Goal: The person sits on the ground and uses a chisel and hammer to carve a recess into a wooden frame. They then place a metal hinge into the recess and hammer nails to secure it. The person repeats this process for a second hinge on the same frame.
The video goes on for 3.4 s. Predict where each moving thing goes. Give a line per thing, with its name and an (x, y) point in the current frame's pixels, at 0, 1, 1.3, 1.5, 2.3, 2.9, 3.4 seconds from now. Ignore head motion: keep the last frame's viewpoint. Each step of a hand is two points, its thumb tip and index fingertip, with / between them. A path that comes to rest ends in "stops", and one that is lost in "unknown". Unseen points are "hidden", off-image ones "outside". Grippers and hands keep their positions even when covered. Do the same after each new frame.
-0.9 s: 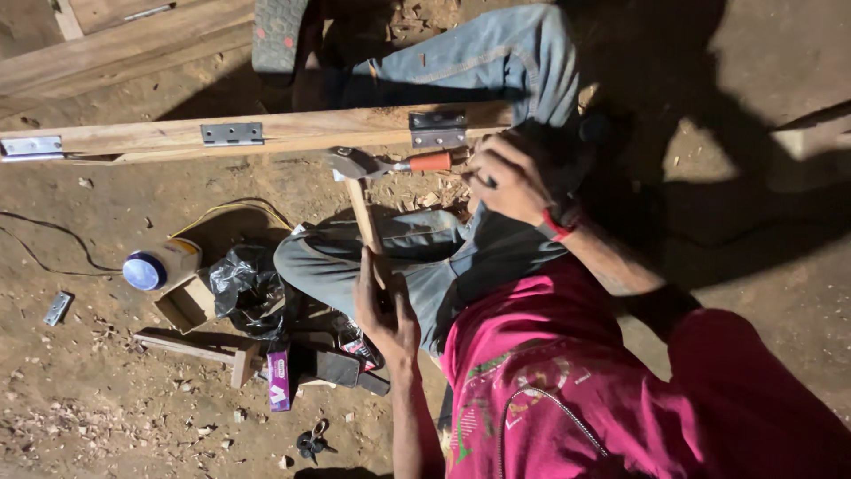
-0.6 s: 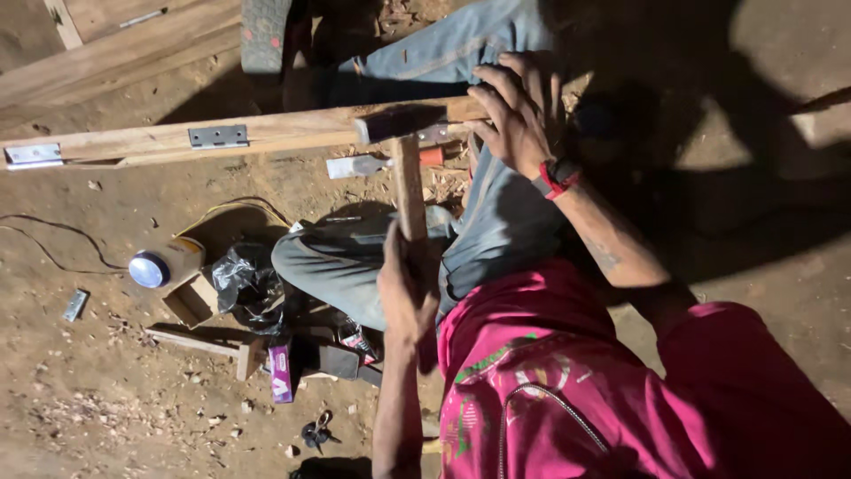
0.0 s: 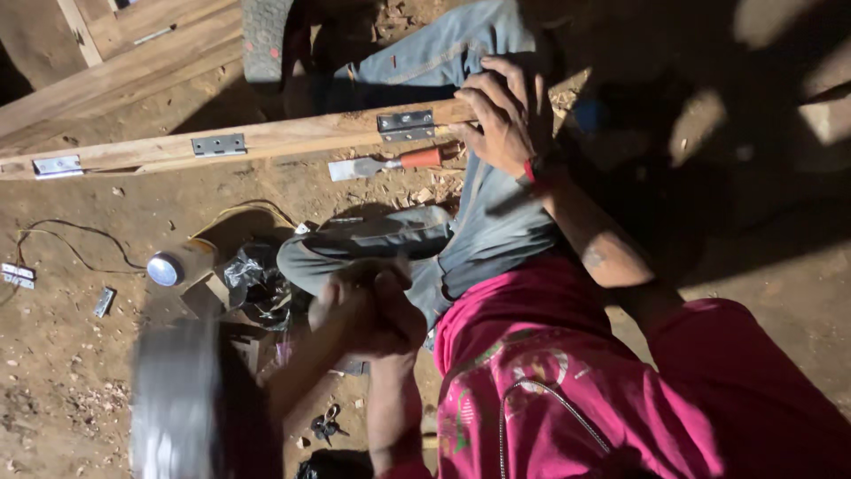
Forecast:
wooden-handled hammer: (246, 386) (328, 377) (309, 215) (401, 192) (300, 312) (423, 165) (420, 162)
left hand: (379, 275)/(374, 266) (427, 266)/(426, 255) (395, 273)/(381, 251) (422, 237)/(421, 218) (399, 266)/(396, 270) (436, 227)/(422, 220) (433, 227)/(418, 216)

